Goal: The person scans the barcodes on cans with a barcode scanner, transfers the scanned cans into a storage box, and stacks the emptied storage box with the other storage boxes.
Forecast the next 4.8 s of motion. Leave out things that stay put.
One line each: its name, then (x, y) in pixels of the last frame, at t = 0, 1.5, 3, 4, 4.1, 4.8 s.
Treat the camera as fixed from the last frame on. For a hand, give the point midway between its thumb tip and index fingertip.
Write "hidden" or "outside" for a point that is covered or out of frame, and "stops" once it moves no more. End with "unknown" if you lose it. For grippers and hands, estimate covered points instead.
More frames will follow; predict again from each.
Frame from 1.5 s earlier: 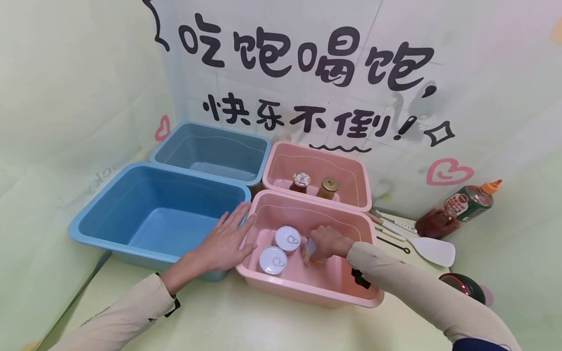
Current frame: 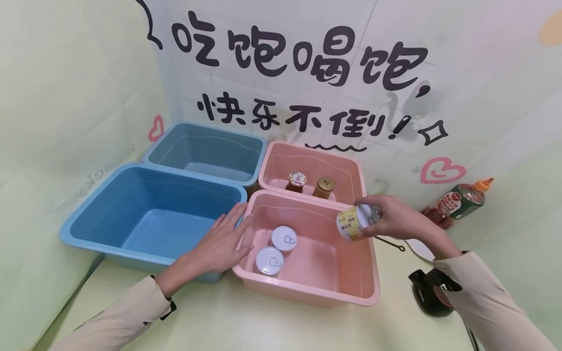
pull-tab can with pale yellow label: (355, 222) (422, 271) (419, 238) (359, 189) (353, 183) (292, 156)
right hand: (359, 222) (426, 275) (422, 238) (360, 186) (353, 181) (291, 152)

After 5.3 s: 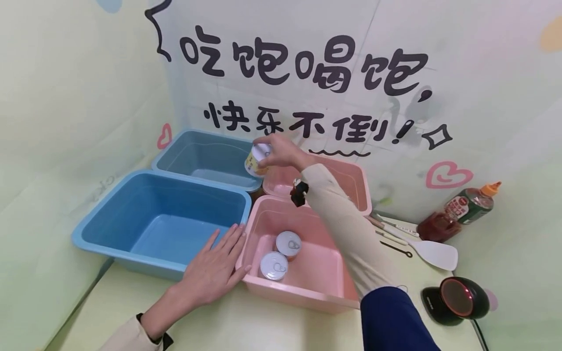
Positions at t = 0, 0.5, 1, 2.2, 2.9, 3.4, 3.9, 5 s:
pull-tab can with pale yellow label: (258, 160) (240, 168) (239, 177) (238, 178) hidden hidden hidden (236, 185)
right hand: (256, 154) (237, 164) (235, 175) (236, 178) (233, 176) (234, 170) (247, 169) (280, 238)

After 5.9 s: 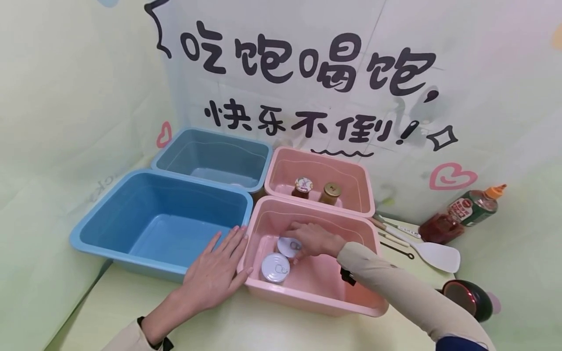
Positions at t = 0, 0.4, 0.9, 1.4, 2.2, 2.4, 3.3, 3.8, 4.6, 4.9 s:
pull-tab can with orange-yellow label: (289, 247) (286, 247) (286, 247) (293, 249) (322, 238) (341, 230) (408, 243) (428, 260) (435, 282) (434, 286)
right hand: (287, 252) (282, 251) (283, 252) (290, 255) (323, 240) (343, 234) (412, 245) (433, 262) (440, 289) (441, 292)

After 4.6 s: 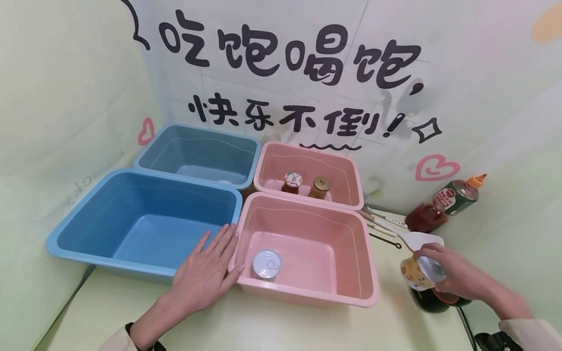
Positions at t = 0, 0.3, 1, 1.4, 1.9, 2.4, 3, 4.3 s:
pull-tab can with orange-yellow label: (422, 272) (421, 276) (417, 268) (415, 252) (389, 208) (345, 186) (286, 165) (214, 159)
right hand: (427, 278) (428, 281) (423, 276) (419, 255) (392, 211) (347, 186) (286, 165) (213, 157)

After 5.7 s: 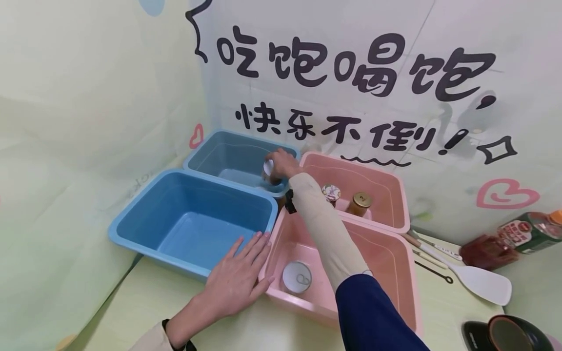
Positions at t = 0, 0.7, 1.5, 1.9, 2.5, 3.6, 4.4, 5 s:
pull-tab can with orange-yellow label: (270, 171) (269, 167) (268, 169) (269, 171) (269, 175) (271, 171) (273, 181) (274, 181)

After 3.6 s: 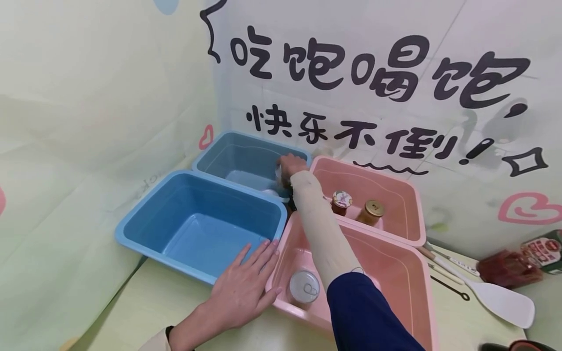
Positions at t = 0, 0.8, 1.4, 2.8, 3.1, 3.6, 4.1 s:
pull-tab can with orange-yellow label: (281, 175) (283, 185) (284, 185) stops
right hand: (282, 174) (275, 178) (276, 171) (313, 244) (311, 276) (306, 292) (299, 296)

